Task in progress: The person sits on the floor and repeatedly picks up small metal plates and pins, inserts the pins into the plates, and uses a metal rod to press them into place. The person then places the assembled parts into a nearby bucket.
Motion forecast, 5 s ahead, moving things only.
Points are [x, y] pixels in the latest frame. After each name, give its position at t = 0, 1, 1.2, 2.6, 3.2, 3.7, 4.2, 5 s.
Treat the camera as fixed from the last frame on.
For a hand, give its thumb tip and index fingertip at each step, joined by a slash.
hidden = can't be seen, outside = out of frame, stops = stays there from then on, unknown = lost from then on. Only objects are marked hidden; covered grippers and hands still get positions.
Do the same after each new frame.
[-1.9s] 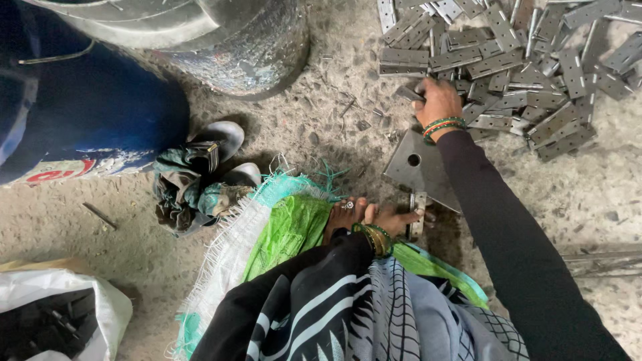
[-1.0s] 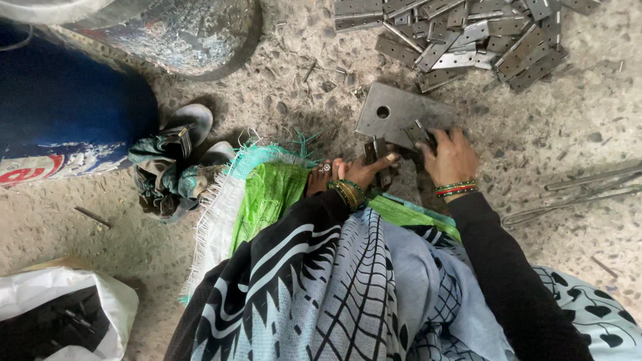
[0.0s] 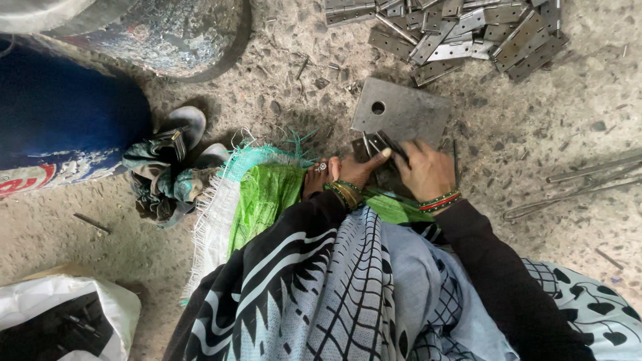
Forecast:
steel hinge: hidden [439, 55] [439, 85] [395, 156] hidden hidden hidden hidden
steel hinge: hidden hidden hidden hidden [463, 70] [577, 35] [422, 123] [396, 153]
steel hinge: hidden hidden hidden [436, 73] [437, 73] [483, 123] stops
left hand: [384, 154]/[379, 157] [377, 152]/[378, 153] [381, 151]/[377, 155] [376, 149]/[370, 155] [383, 155]/[381, 161] [383, 155]/[390, 156] [385, 152]/[384, 156] [382, 153]/[366, 163]
right hand: [399, 154]/[404, 148] [444, 69]/[447, 53] [453, 91]/[457, 85] [387, 154]/[390, 149] [450, 79]/[461, 67] [580, 72]/[611, 47] [432, 132]/[438, 125] [411, 147]/[414, 142]

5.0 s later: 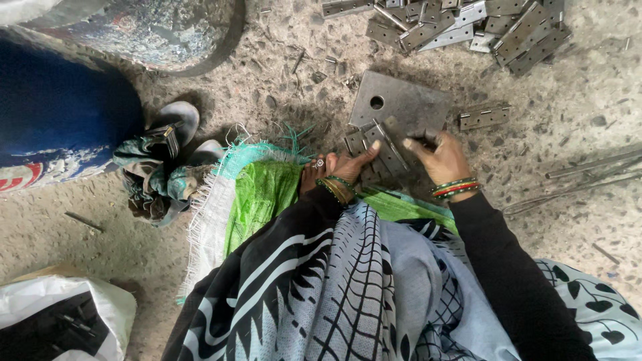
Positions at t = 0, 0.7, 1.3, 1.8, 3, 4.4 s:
steel hinge: [485, 117] [475, 122] [439, 102] [392, 134] hidden hidden
steel hinge: hidden hidden hidden hidden [404, 12] [424, 106]
left hand: [377, 146]/[361, 156] [373, 153]/[376, 151] [382, 145]/[376, 144] [380, 141]/[373, 155] [373, 150]/[376, 151] [363, 137]/[370, 141]
right hand: [406, 140]/[410, 135] [484, 127]/[492, 115] [439, 107]/[432, 114] [403, 147]/[413, 143] [404, 40]/[397, 23] [415, 116]/[417, 104]

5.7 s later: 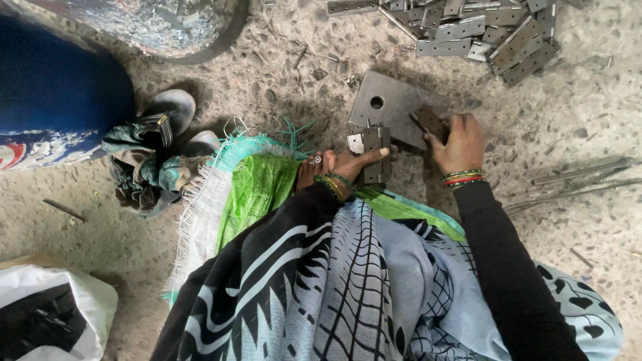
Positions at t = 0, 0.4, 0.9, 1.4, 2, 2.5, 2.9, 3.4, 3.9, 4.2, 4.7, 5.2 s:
steel hinge: [429, 124] [439, 112] [413, 127] [404, 140] [464, 114] [426, 115] [390, 145] [404, 126] hidden hidden hidden hidden
steel hinge: hidden hidden hidden hidden hidden hidden hidden hidden hidden outside outside [418, 117]
left hand: [382, 153]/[383, 151] [380, 148]/[378, 146] [384, 148]/[375, 151] [374, 140]/[369, 150] [382, 150]/[382, 149] [379, 148]/[379, 148] [384, 148]/[378, 152] [364, 138]/[369, 147] [360, 150]/[373, 152] [339, 162]/[332, 145] [372, 136]/[380, 141] [383, 141]/[380, 150]
right hand: [428, 139]/[448, 122] [437, 126]/[452, 115] [422, 145]/[427, 127] [403, 150]/[403, 146] [457, 125]/[451, 92] [440, 129]/[460, 127] [409, 158]/[414, 155] [419, 145]/[425, 144] [368, 74]/[371, 68] outside [500, 15]/outside [428, 132]/[438, 110]

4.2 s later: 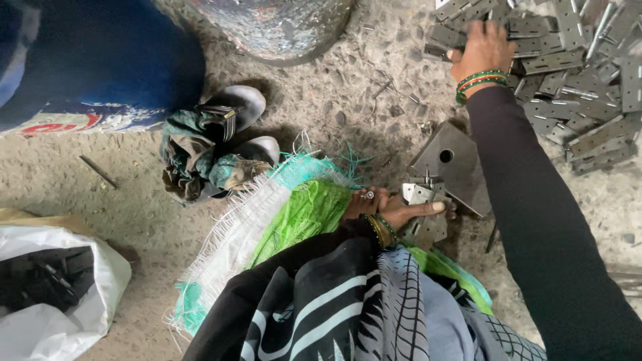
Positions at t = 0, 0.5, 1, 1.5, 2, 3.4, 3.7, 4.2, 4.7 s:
bunch of steel hinges: [425, 209] [425, 202] [431, 211] [405, 198] hidden [405, 194] [402, 198] [407, 203] [444, 196]
steel hinge: [483, 28] outside [486, 195] [476, 163] hidden [439, 162] [437, 213] [433, 213] hidden
left hand: [382, 201]/[380, 183] [439, 199]/[437, 201] [452, 212]/[437, 213] [368, 227]/[372, 193] [332, 235]/[326, 207] [407, 186]/[372, 184] [408, 195]/[392, 206] [403, 196]/[387, 195] [448, 227]/[460, 184]
right hand: [456, 56]/[472, 34] [635, 150]/outside [490, 213]/[510, 197] [485, 177]/[501, 169] [329, 261]/[322, 178] [445, 180]/[440, 176] [443, 231]/[451, 223] [434, 229]/[449, 217] [464, 221]/[470, 202]

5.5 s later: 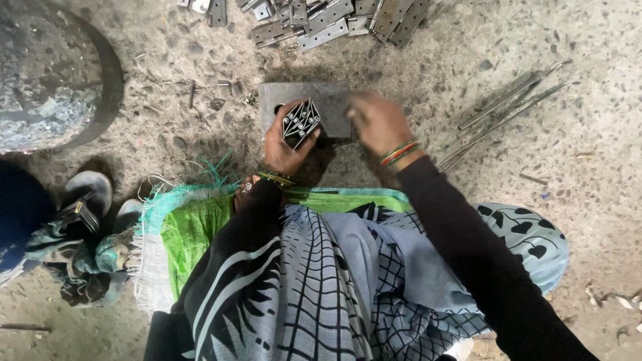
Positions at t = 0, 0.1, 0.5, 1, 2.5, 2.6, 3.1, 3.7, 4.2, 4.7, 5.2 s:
bunch of steel hinges: [301, 123] [299, 120] [303, 123] [299, 125] [300, 131] [307, 132] [201, 163] outside hidden hidden hidden
thick metal rod with a head: hidden hidden hidden [271, 125] [264, 141] [275, 150] hidden hidden [433, 49] stops
steel hinge: hidden hidden hidden hidden hidden hidden hidden hidden hidden outside [362, 58]
left hand: [318, 132]/[306, 100] [316, 132]/[303, 102] [315, 135]/[300, 106] [314, 138]/[299, 109] [315, 145]/[303, 118] [318, 148]/[303, 116] [189, 169]/[208, 163] unknown
right hand: [359, 116]/[353, 106] [429, 85]/[440, 67] [461, 81]/[464, 76] [329, 137]/[344, 137] [327, 157]/[338, 157] [336, 155]/[347, 160] [372, 68]/[386, 74] [370, 90]/[377, 83] [337, 27]/[345, 5] [317, 6]/outside [375, 84]/[375, 69]

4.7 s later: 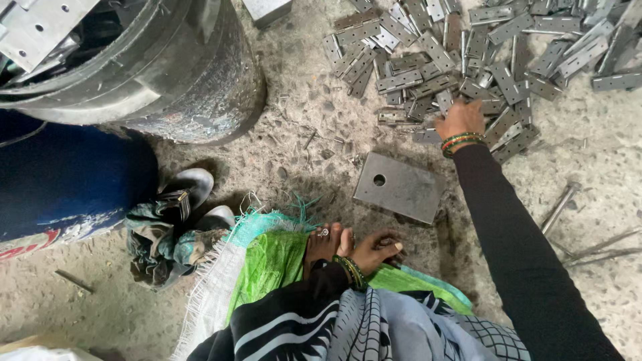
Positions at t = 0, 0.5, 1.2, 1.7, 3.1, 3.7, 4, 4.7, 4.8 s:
steel hinge: [445, 102] [474, 193] [392, 230] [380, 232] [368, 229] [363, 226] [376, 233] stops
steel hinge: hidden hidden hidden [443, 146] [396, 225] [381, 233] hidden hidden hidden
steel hinge: hidden hidden hidden hidden hidden hidden [462, 124] [484, 203] [426, 199]
left hand: [398, 246]/[400, 239] [392, 236]/[398, 231] [381, 227]/[382, 230] [377, 245]/[390, 229] [385, 223]/[382, 222] [369, 213]/[379, 222] [381, 227]/[376, 226] [384, 226]/[375, 220] [382, 223]/[366, 226]
right hand: [436, 123]/[457, 116] [480, 220]/[480, 203] [441, 155]/[453, 147] [438, 149]/[453, 139] [391, 248]/[406, 213] [393, 246]/[388, 228] [465, 135]/[457, 117] [463, 198]/[476, 177] [438, 206]/[432, 178]

